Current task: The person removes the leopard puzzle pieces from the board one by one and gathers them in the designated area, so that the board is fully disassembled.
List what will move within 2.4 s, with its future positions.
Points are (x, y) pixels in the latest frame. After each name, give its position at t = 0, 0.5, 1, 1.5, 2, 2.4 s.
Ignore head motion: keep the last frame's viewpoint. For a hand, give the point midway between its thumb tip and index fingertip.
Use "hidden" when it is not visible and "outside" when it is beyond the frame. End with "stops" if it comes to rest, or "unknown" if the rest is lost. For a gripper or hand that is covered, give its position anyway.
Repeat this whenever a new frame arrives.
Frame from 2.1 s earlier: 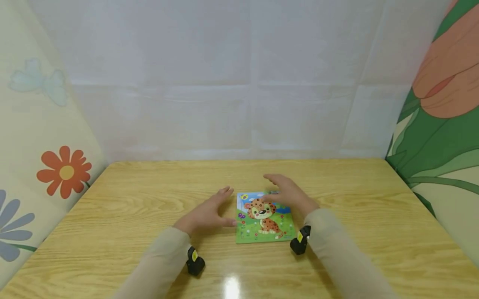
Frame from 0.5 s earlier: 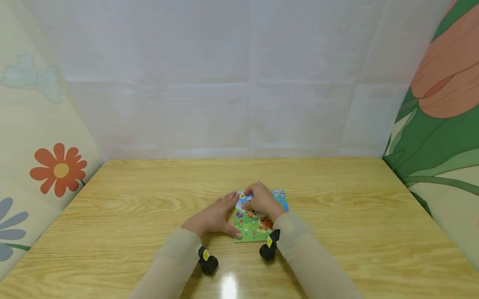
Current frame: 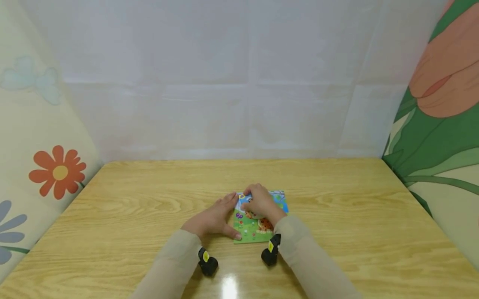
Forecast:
blue puzzle piece with yellow logo and leopard ear: (245, 200) (246, 200) (247, 199) (250, 198) (265, 192) (278, 189)
right hand: (228, 199) (227, 198) (229, 193) (230, 189) (246, 183) (260, 181)

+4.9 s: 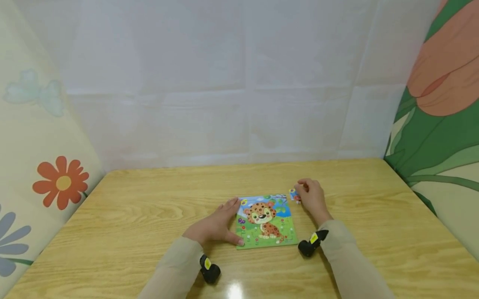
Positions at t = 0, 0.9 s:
right hand: (281, 182) (264, 183)

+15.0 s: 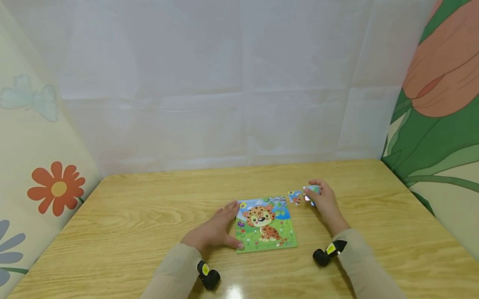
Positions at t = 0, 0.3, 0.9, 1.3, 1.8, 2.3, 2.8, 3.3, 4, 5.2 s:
blue puzzle piece with green leaves: (313, 194) (322, 193) (332, 191) (334, 192) stops
right hand: (290, 185) (300, 182) (313, 179) (314, 179) (314, 181) (312, 185) (314, 185) (315, 176) (290, 176) (236, 208)

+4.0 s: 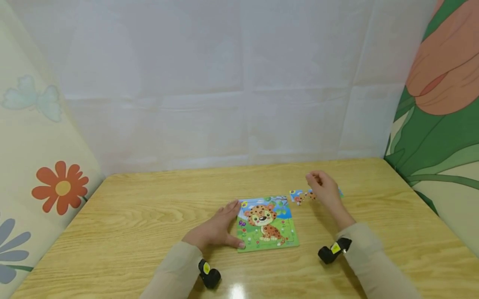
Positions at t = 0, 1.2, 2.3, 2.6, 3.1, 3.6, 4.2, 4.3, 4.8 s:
green puzzle piece with purple butterfly: (246, 223) (246, 223) (246, 222) (248, 222) (247, 220) (247, 218) (257, 215) (260, 214) (273, 210)
right hand: (291, 175) (237, 207) (231, 221) (231, 221) (229, 218) (227, 212) (237, 205) (239, 205) (253, 203)

